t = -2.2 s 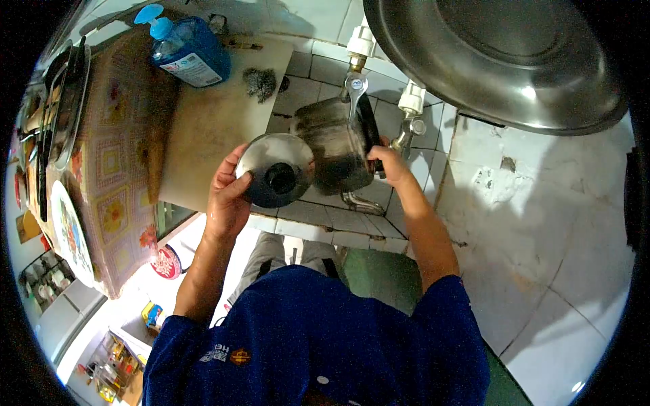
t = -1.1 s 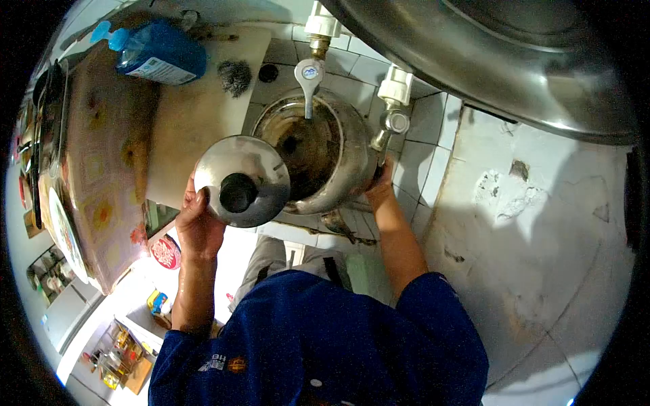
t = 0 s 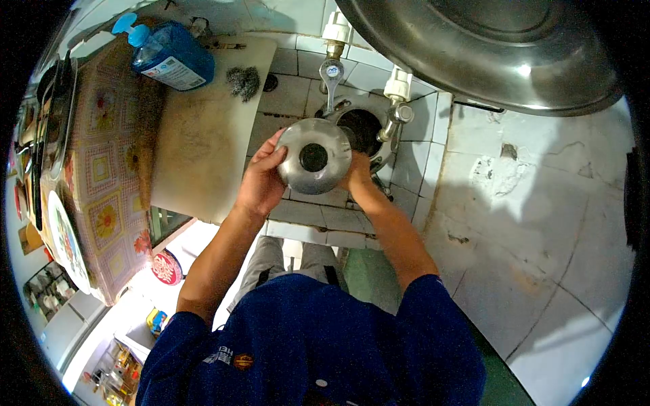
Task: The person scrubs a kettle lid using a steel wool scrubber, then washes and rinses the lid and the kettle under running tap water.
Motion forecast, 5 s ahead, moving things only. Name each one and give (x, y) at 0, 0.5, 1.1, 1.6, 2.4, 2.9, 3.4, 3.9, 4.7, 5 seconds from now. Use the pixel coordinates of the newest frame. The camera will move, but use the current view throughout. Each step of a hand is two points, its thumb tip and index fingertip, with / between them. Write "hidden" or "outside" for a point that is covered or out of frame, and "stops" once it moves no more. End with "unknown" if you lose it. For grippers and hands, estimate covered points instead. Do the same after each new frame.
steel kettle with black handle: (360, 132) (339, 135) stops
round steel kettle lid with black knob: (314, 156) (337, 137) (359, 139) (369, 140) (361, 141) (367, 134) (351, 140) (356, 150) (357, 129) (362, 126)
plain metal tap lever: (395, 139) (395, 139) (404, 132) (409, 145) stops
left hand: (282, 147)/(289, 130) (313, 117)/(320, 114) (345, 114)/(352, 113) (361, 113)/(366, 114) (365, 124)/(360, 114) (364, 121)/(360, 115) (350, 120)/(351, 113) (351, 112)/(354, 124) (358, 124)/(362, 118) (376, 153)/(373, 123)
right hand: (321, 166)/(331, 151) (364, 161)/(376, 147) (399, 138)/(403, 128) (395, 147)/(400, 134) (378, 134)/(378, 131) (390, 119)/(378, 117) (356, 120)/(365, 115) (374, 116)/(370, 120) (369, 119)/(370, 113) (382, 129)/(365, 122)

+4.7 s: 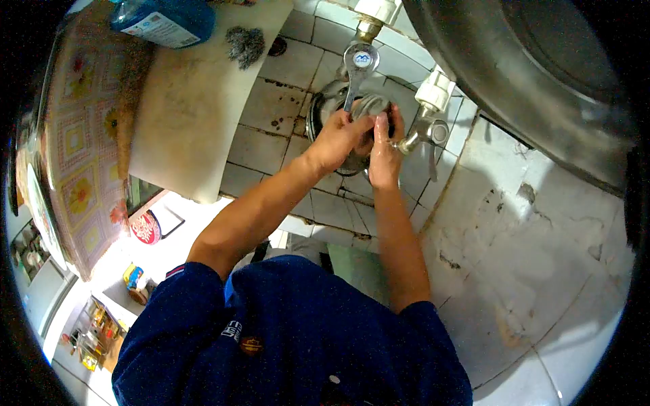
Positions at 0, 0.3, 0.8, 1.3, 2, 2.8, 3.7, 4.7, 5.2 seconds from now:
round steel kettle lid with black knob: (369, 122) (376, 120) (380, 125) (366, 138) (375, 131) (365, 128) (369, 131) (371, 130) (373, 128)
left hand: (372, 119)/(377, 111) (386, 158)/(390, 120) (394, 153)/(388, 102) (366, 112)/(367, 103) (345, 116)/(349, 109) (338, 124)/(351, 93) (375, 126)/(381, 124) (367, 121)/(369, 98) (372, 133)/(372, 111)
right hand: (386, 115)/(387, 106) (397, 127)/(379, 115) (395, 125)/(382, 110) (401, 130)/(381, 120) (380, 143)/(386, 132) (364, 140)/(368, 131) (359, 140)/(380, 120) (403, 110)/(385, 103) (387, 114)/(379, 113)

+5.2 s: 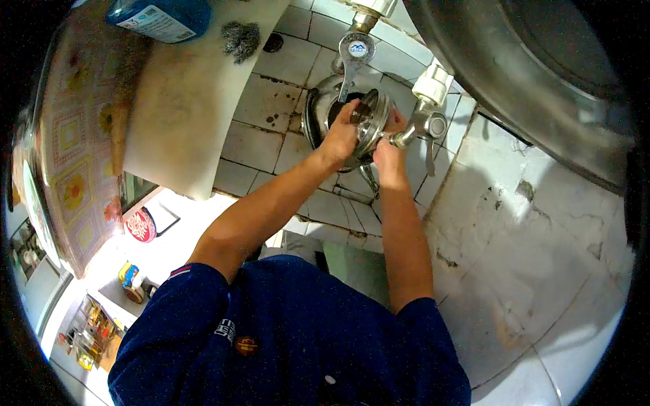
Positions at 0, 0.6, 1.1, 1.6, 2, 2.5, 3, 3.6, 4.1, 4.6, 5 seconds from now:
steel kettle with black handle: (335, 119) (335, 119) (335, 119) (335, 119) (335, 119) (335, 119) (342, 119) (352, 131) (345, 133) (357, 154) (357, 173)
round steel kettle lid with black knob: (370, 124) (383, 128) (382, 118) (360, 129) (348, 130) (200, 76) (193, 78) stops
left hand: (368, 129)/(369, 107) (360, 122)/(361, 93) (370, 107)/(385, 87) (357, 157)/(363, 153) (311, 134)/(310, 128) (173, 91)/(167, 85) (273, 138)/(284, 104) (342, 100)/(343, 92) (337, 98)/(336, 93) (371, 111)/(370, 106) (375, 132)/(388, 118)
right hand: (383, 110)/(376, 110) (402, 127)/(386, 114) (404, 120)/(386, 106) (378, 116)/(380, 106) (378, 142)/(375, 134) (312, 155)/(334, 135) (329, 162)/(341, 138) (394, 130)/(396, 134) (394, 129)/(399, 138) (406, 165)/(404, 178) (417, 182)/(411, 195)

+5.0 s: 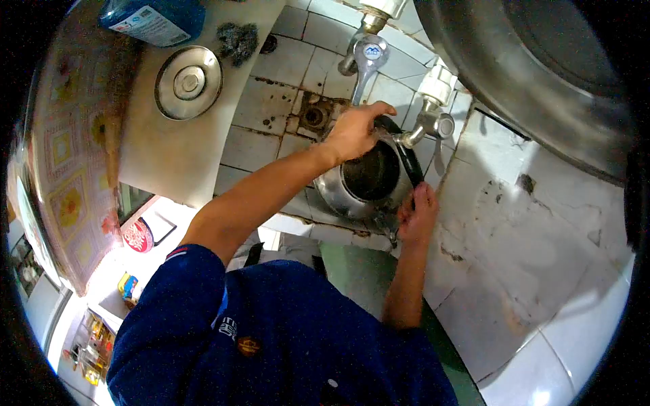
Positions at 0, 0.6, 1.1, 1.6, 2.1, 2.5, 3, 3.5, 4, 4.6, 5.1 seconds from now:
steel kettle with black handle: (366, 175) (325, 128) (328, 143) (335, 149) (322, 147) (306, 150) (298, 156) (294, 156) (296, 158) (292, 155) (297, 149)
left hand: (376, 131)/(388, 117) (319, 133)/(305, 118) (345, 138)/(332, 130) (329, 121)/(320, 111) (287, 172)/(278, 163) (269, 191)/(261, 182) (276, 196)/(267, 188) (271, 195)/(264, 189) (276, 194)/(268, 187) (274, 194)/(267, 187) (286, 178)/(279, 167)
right hand: (420, 179)/(414, 192) (363, 99)/(363, 121) (362, 125)/(365, 117) (356, 133)/(361, 126) (361, 126)/(367, 120) (355, 128)/(359, 126) (357, 127)/(361, 124) (376, 120)/(365, 115) (376, 128)/(371, 121) (356, 126)/(359, 120) (337, 117)/(346, 111)

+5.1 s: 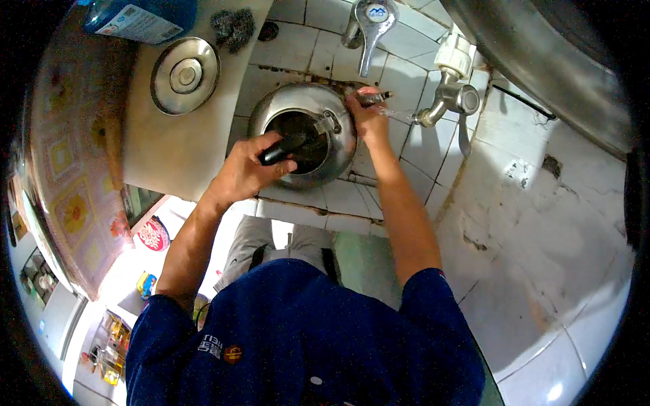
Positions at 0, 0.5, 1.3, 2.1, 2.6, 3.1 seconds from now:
left hand: (294, 167)/(287, 156) (326, 173)/(334, 142) (293, 209)/(287, 191) (291, 223)/(289, 199) stops
right hand: (347, 100)/(357, 93) (365, 101)/(364, 99) (350, 108)/(358, 107) (367, 106)/(379, 104) (369, 105)/(382, 99) (368, 105)/(381, 98)

